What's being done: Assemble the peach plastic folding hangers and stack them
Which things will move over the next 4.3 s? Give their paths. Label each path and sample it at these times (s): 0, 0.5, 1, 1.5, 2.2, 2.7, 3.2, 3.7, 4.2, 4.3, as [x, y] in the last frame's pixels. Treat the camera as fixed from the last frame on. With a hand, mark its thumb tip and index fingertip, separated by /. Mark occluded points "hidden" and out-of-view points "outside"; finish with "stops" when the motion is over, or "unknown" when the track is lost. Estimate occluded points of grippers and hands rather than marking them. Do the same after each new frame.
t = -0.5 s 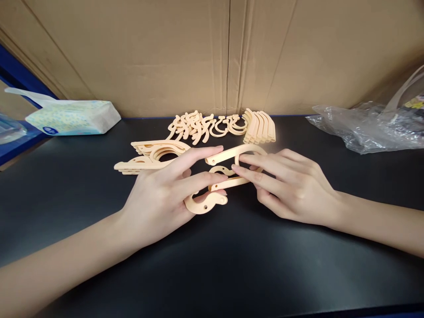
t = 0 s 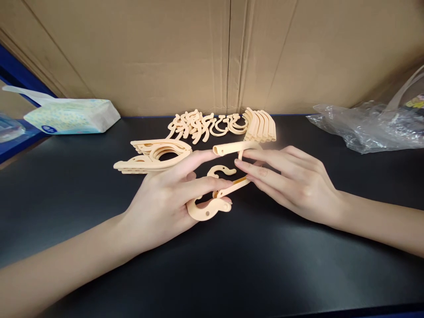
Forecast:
peach folding hanger body with hook: [241, 163] [244, 163] [245, 163] [244, 163] [251, 164] [249, 162] [250, 161] [249, 161] [246, 165] [246, 166]
peach curved hanger end piece: [195, 212] [201, 215] [200, 205] [202, 209] [200, 208] [201, 197] [212, 175] [217, 182] [212, 191] [212, 191]
left hand: [226, 198]/[228, 186] [228, 197]/[234, 190] [220, 187]/[235, 184] [219, 191]/[232, 189] [218, 188]/[226, 186] [226, 197]/[221, 177] [217, 177]/[209, 182] [220, 188]/[204, 198] [225, 198]/[204, 197] [223, 198]/[203, 197]
right hand: [255, 175]/[240, 164] [259, 172]/[245, 167] [257, 170]/[245, 170] [254, 180]/[245, 175] [252, 187]/[239, 184] [248, 186]/[239, 177] [247, 184]/[236, 173] [248, 188]/[236, 177] [247, 194]/[236, 186] [248, 194]/[235, 185]

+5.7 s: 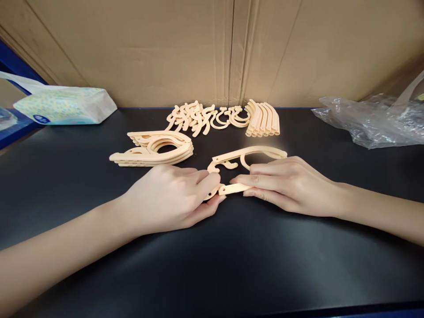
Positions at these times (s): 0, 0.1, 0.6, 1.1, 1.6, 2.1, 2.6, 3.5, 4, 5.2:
peach folding hanger body with hook: [246, 166] [247, 166] [246, 166] [244, 166] [247, 170] [261, 177] [263, 175] [263, 178] [261, 175] [241, 177]
peach curved hanger end piece: [212, 193] [212, 193] [212, 199] hidden hidden hidden [228, 183] [232, 186] [246, 189] [222, 168]
left hand: [218, 192]/[202, 195] [217, 193]/[203, 195] [224, 201]/[203, 199] [225, 202]/[207, 204] [224, 200]/[208, 202] [210, 215]/[215, 219] [212, 191]/[237, 193] [231, 222]/[235, 204] [219, 206]/[229, 204] [214, 175]/[201, 184]
right hand: [251, 191]/[232, 184] [250, 192]/[232, 184] [250, 194]/[232, 184] [250, 196]/[234, 187] [258, 164]/[256, 168] [260, 155]/[245, 155] [264, 153]/[246, 147] [261, 156]/[246, 150] [260, 158]/[250, 152] [251, 185]/[240, 168]

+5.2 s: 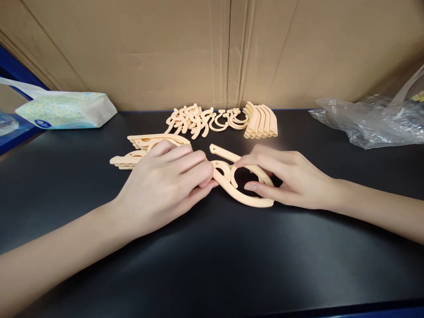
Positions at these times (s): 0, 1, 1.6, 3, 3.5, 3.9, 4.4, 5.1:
peach folding hanger body with hook: [238, 179] [213, 209] [210, 204] [208, 183] [213, 184] [220, 176] [221, 174] [224, 172]
peach curved hanger end piece: [221, 170] [215, 176] [221, 170] [221, 159] hidden hidden hidden hidden
peach curved hanger end piece: hidden hidden [237, 172] [265, 172] [263, 170] [253, 166] [259, 165] [262, 165]
left hand: [213, 177]/[200, 186] [206, 182]/[210, 178] [207, 182]/[213, 178] [208, 164]/[217, 162] [227, 207]/[230, 198] [226, 191]/[222, 190] [222, 186]/[220, 187] [223, 187]/[219, 192]
right hand: [249, 186]/[238, 170] [253, 200]/[254, 198] [259, 173]/[241, 178] [263, 174]/[268, 178] [256, 172]/[265, 176] [256, 166]/[264, 177] [248, 176]/[255, 177] [249, 179]/[265, 180]

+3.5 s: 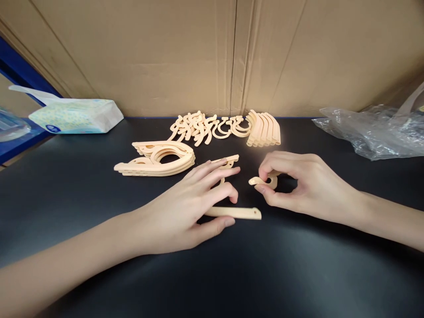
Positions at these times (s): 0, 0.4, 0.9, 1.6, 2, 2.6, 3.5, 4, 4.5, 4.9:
peach folding hanger body with hook: [215, 194] [222, 186] [224, 184] [227, 183] [228, 186] [228, 185] [217, 193] [212, 194] stops
peach curved hanger end piece: [266, 182] [256, 178] [263, 177] [265, 177] [265, 183] [263, 188] [268, 214] [242, 198] [246, 205] [247, 203]
left hand: [229, 219]/[232, 209] [228, 202]/[225, 200] [225, 197]/[222, 198] [226, 198]/[221, 203] [227, 201]/[224, 203] [226, 199]/[222, 204] [219, 195]/[230, 191] [216, 188]/[226, 182] [216, 188]/[224, 181] [216, 188]/[224, 185]
right hand: [260, 183]/[269, 188] [259, 178]/[268, 189] [251, 187]/[258, 188] [252, 191]/[268, 192] [255, 192]/[273, 195] [253, 189]/[271, 192] [269, 213]/[272, 216] [275, 212]/[257, 215] [259, 240]/[260, 216] [257, 239]/[261, 213]

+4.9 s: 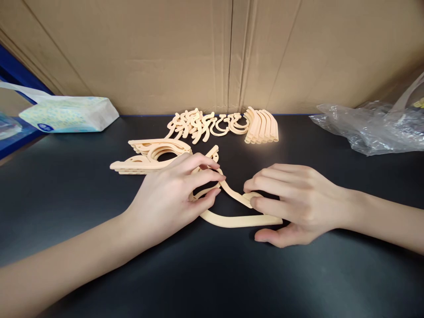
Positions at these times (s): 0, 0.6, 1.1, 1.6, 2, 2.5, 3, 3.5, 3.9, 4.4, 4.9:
peach folding hanger body with hook: [211, 194] [214, 192] [214, 193] [219, 192] [223, 191] [231, 189] [235, 191] [239, 196] [232, 186] [232, 186] [229, 187]
peach curved hanger end piece: hidden hidden hidden hidden hidden [239, 167] [237, 169] [222, 181] [217, 172] hidden hidden
peach curved hanger end piece: [245, 200] [247, 195] [242, 202] [249, 201] [245, 185] [220, 175] [219, 179] [215, 199] [211, 192] stops
left hand: [215, 185]/[223, 182] [219, 186]/[227, 172] [219, 186]/[229, 176] [219, 187]/[228, 185] [211, 177]/[230, 182] [222, 192]/[231, 170] [207, 189]/[231, 174] [229, 219]/[234, 165] [227, 208]/[228, 159] [227, 214]/[226, 157] [219, 201]/[229, 160]
right hand: [255, 234]/[259, 209] [253, 235]/[259, 206] [255, 233]/[259, 211] [260, 210]/[251, 213] [259, 189]/[245, 186] [253, 185]/[247, 178] [250, 191]/[245, 177] [251, 196]/[236, 178] [254, 176]/[268, 184] [250, 169]/[261, 189] [253, 173]/[268, 191]

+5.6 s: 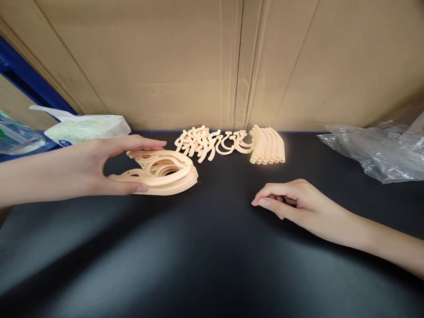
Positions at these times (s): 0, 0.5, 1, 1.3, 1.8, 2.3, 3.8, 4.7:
peach curved hanger end piece: [144, 160] [151, 165] [152, 164] [152, 164] [151, 164] [149, 161] stops
peach curved hanger end piece: [136, 173] [144, 178] [146, 178] [145, 178] [144, 178] [142, 174] stops
left hand: [147, 173]/[160, 142] [153, 174]/[168, 148] [159, 178]/[167, 150] [159, 183]/[167, 149] [153, 186]/[159, 147] [142, 188]/[155, 147] [243, 230]/[257, 200] [244, 224]/[249, 191]
right hand: [257, 202]/[254, 211] [259, 202]/[256, 213] [259, 204]/[257, 214] [259, 204]/[257, 214] [259, 205]/[256, 214] [258, 204]/[257, 213] [269, 175]/[266, 184] [273, 140]/[284, 141]

